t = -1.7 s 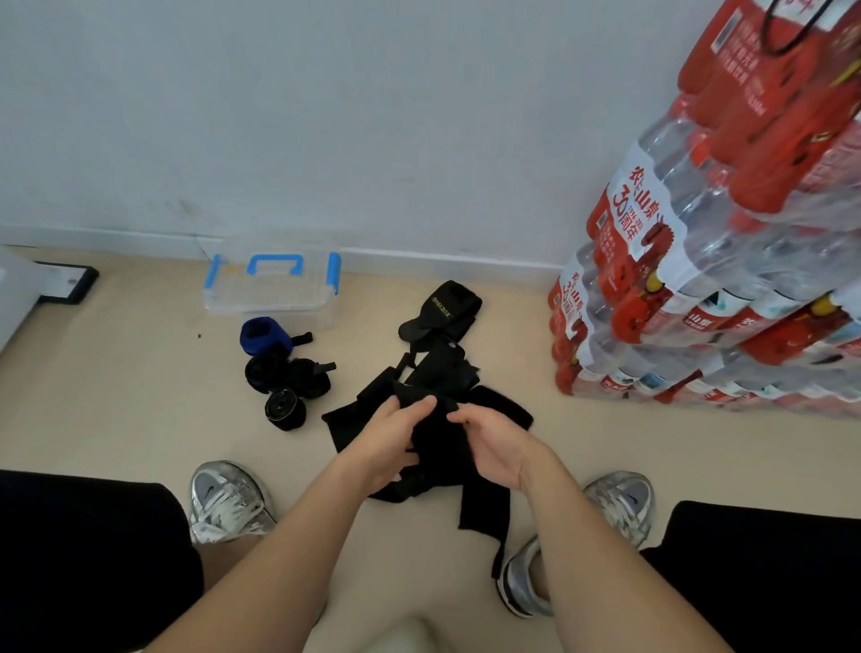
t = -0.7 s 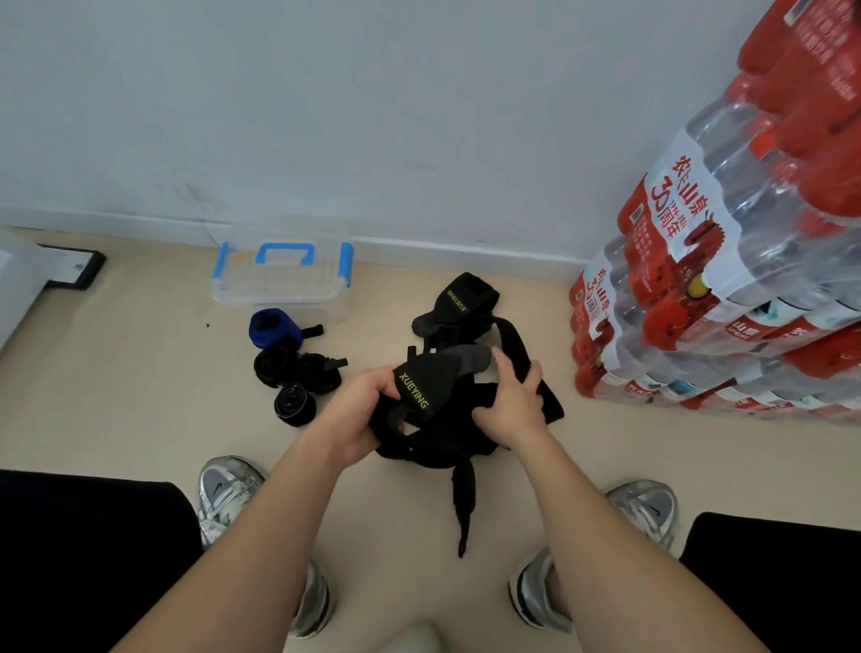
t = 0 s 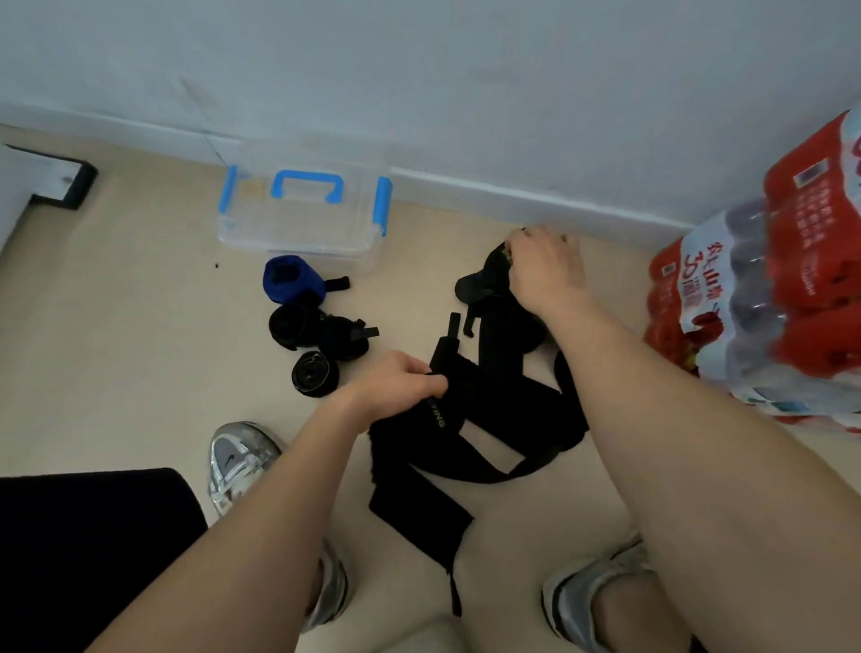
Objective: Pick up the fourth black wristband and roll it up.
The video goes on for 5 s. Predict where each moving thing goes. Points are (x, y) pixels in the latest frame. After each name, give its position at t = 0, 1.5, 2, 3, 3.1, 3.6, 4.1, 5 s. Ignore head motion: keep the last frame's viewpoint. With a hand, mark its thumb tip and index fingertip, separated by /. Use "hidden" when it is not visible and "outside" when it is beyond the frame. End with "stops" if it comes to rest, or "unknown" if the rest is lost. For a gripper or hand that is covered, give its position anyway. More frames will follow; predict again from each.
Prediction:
black XUEYING wrist wrap: (424, 438) outside outside outside outside outside outside outside
black XUEYING wrist wrap: (495, 283) outside outside outside outside outside outside outside
right hand: (526, 267)/(517, 251) outside unknown

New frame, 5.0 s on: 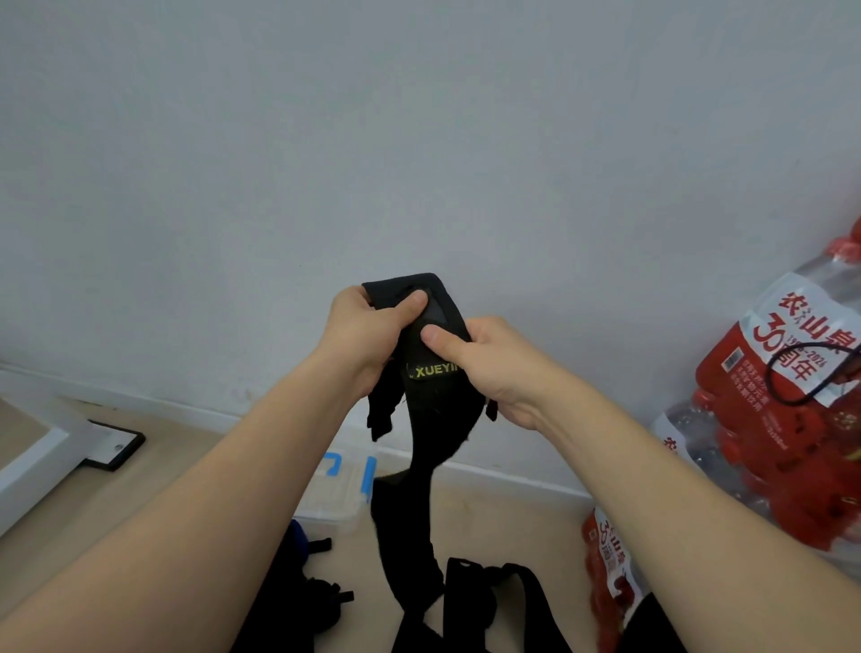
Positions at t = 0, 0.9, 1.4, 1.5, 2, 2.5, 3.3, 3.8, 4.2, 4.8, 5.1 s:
black XUEYING wrist wrap: (390, 337) (414, 443) (362, 564) (356, 591) (422, 558) (413, 567) (420, 565) (421, 566) (419, 570) (420, 572) (421, 564)
black XUEYING wrist wrap: (433, 424) (491, 386) (474, 364) (457, 376) (449, 344) (434, 356) (441, 367) (445, 381) (448, 387) (439, 378) (447, 379)
left hand: (422, 297)/(414, 302) (418, 356)/(411, 378) (411, 401)/(400, 424) (404, 406)/(397, 424) (434, 340)/(436, 345) (431, 327)/(440, 294) (437, 310)/(450, 289) (445, 322)/(432, 307) (447, 320)/(433, 321) (437, 312)/(441, 305) (440, 298)/(448, 314)
right hand: (427, 333)/(420, 353) (489, 300)/(456, 320) (470, 302)/(466, 312) (449, 314)/(446, 313) (448, 323)/(445, 322) (455, 323)/(450, 314) (459, 315)/(458, 291) (452, 327)/(455, 311) (462, 335)/(457, 322) (452, 324)/(450, 306) (456, 326)/(458, 303)

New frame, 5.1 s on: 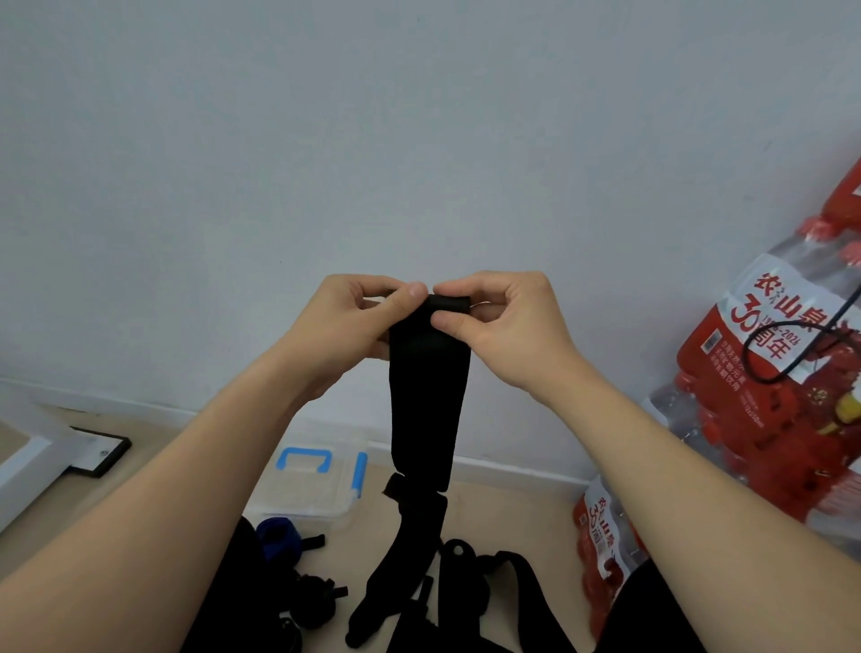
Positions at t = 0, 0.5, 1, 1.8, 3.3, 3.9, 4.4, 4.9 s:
black XUEYING wrist wrap: (406, 555) (408, 552) (396, 543) (391, 525) (407, 467) (398, 428) (397, 438) (413, 410)
black XUEYING wrist wrap: (429, 370) (425, 366) (426, 361) (406, 356) (405, 318) (393, 291) (401, 279) hidden
left hand: (418, 289)/(427, 305) (415, 296)/(425, 294) (419, 310)/(427, 294) (405, 298)/(417, 298) (405, 288)/(408, 280) (400, 293)/(399, 276) (407, 288)/(408, 270) (418, 326)/(424, 280)
right hand: (436, 317)/(437, 293) (431, 304)/(441, 302) (440, 292)/(433, 294) (426, 310)/(424, 291) (437, 314)/(448, 273) (409, 403)/(417, 344) (408, 319)/(440, 312) (459, 290)/(441, 291)

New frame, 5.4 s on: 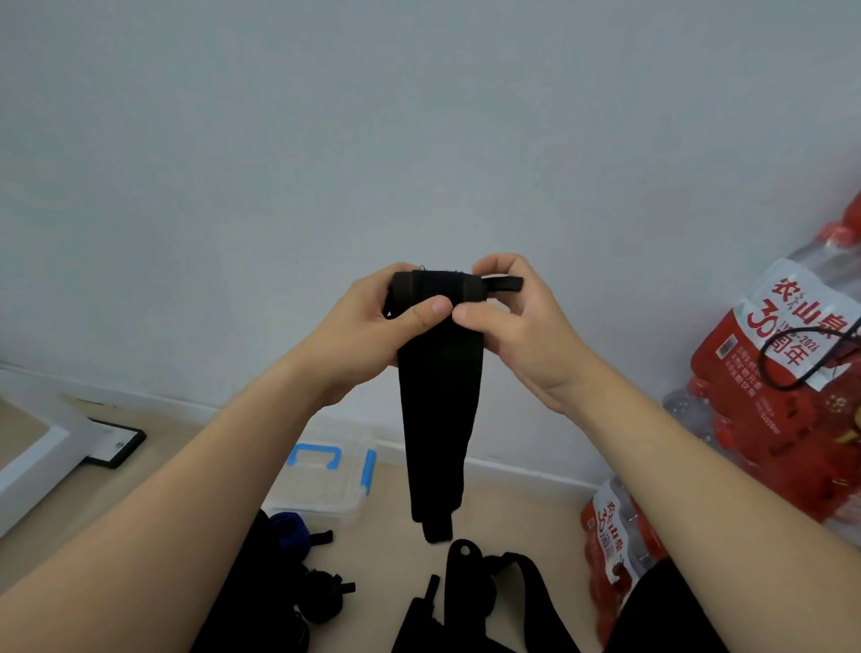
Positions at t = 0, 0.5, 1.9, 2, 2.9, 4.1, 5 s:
black XUEYING wrist wrap: (439, 384) (425, 396) (433, 398) (423, 393) (417, 400) (449, 317) (458, 329)
left hand: (439, 300)/(442, 291) (439, 293)/(456, 306) (430, 276)/(459, 306) (425, 271)/(458, 310) (415, 292)/(418, 277) (456, 348)/(456, 293) (463, 369)/(444, 302)
right hand: (455, 308)/(468, 279) (447, 315)/(462, 286) (458, 300)/(460, 303) (445, 307)/(446, 295) (447, 340)/(450, 316) (468, 303)/(461, 307) (472, 294)/(454, 293)

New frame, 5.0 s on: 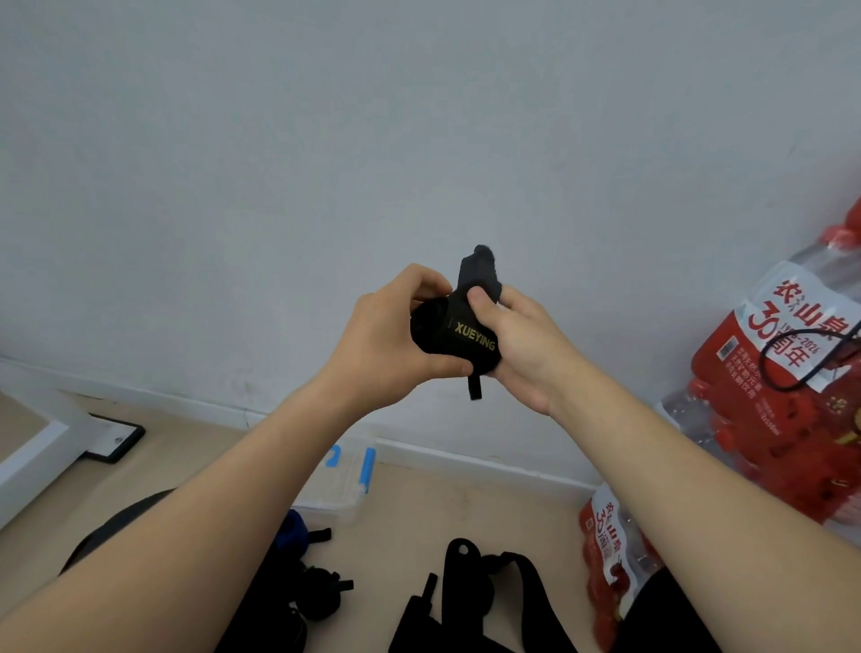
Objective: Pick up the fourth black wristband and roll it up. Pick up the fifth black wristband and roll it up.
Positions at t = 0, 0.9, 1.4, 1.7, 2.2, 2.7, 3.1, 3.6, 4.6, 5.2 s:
black XUEYING wrist wrap: (460, 327) (461, 315) (459, 350) (456, 375) (402, 394) (371, 544) (352, 548) (352, 557) (352, 582) (352, 582)
long black wrist strap: (444, 629) (444, 629) (444, 629) (444, 629) (444, 629) (444, 629) (444, 629) (444, 629) (442, 649) outside
black wrist strap with loop: (538, 610) (538, 610) (538, 610) (538, 610) (538, 610) (538, 610) (538, 610) (538, 610) outside outside
left hand: (465, 367)/(447, 299) (482, 335)/(454, 317) (451, 390)/(471, 293) (473, 407)/(467, 323) (399, 415)/(384, 379) (313, 535)/(311, 520) (322, 506)/(316, 500) (395, 560)/(393, 550) outside/(426, 623) outside/(435, 624)
right hand: (475, 292)/(456, 291) (473, 290)/(468, 295) (466, 319)/(462, 320) (448, 331)/(433, 332) (374, 398)/(375, 387) (355, 555)/(372, 527) (371, 570)/(366, 536) outside (446, 598)/(433, 600) (442, 635)/outside

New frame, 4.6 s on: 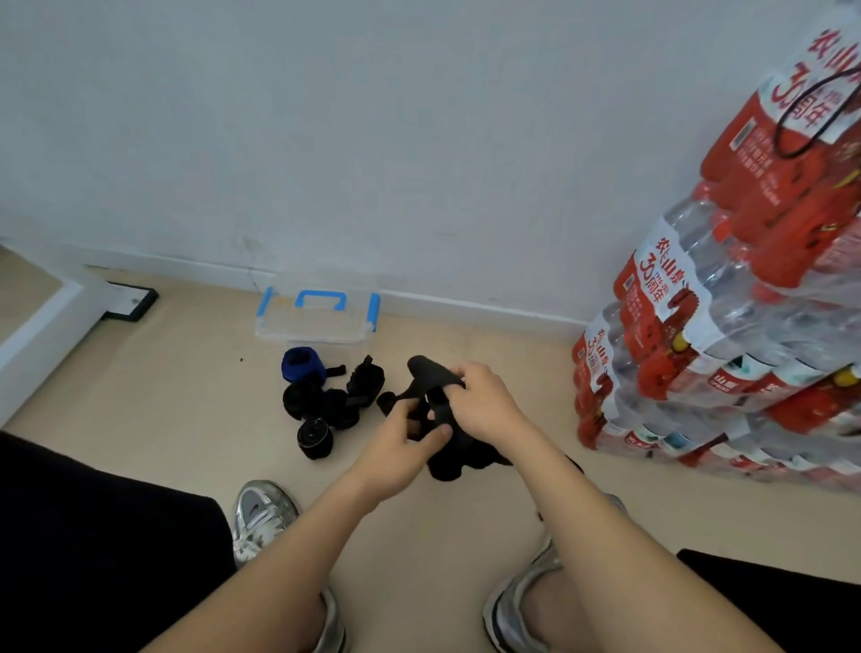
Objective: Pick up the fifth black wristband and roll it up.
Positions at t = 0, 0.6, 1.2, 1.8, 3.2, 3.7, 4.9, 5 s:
long black wrist strap: (447, 431) (448, 468) (435, 454) (420, 478) (435, 415) (468, 395) (460, 388) (461, 388)
black wrist strap with loop: (495, 455) (505, 410) (537, 454) (532, 460) (532, 460) (532, 460) (499, 379) (501, 366)
left hand: (449, 431)/(431, 406) (432, 439)/(439, 407) (394, 385)/(423, 397) (396, 377)/(421, 401) (364, 348)/(388, 373) (424, 418)/(412, 451) (436, 417)/(437, 397) (455, 409)/(445, 395)
right hand: (448, 384)/(436, 386) (445, 409)/(421, 427) (436, 484)/(454, 437) (438, 513)/(430, 449) (480, 413)/(487, 417) (511, 408)/(510, 390) (548, 435)/(551, 430) (546, 431)/(547, 427)

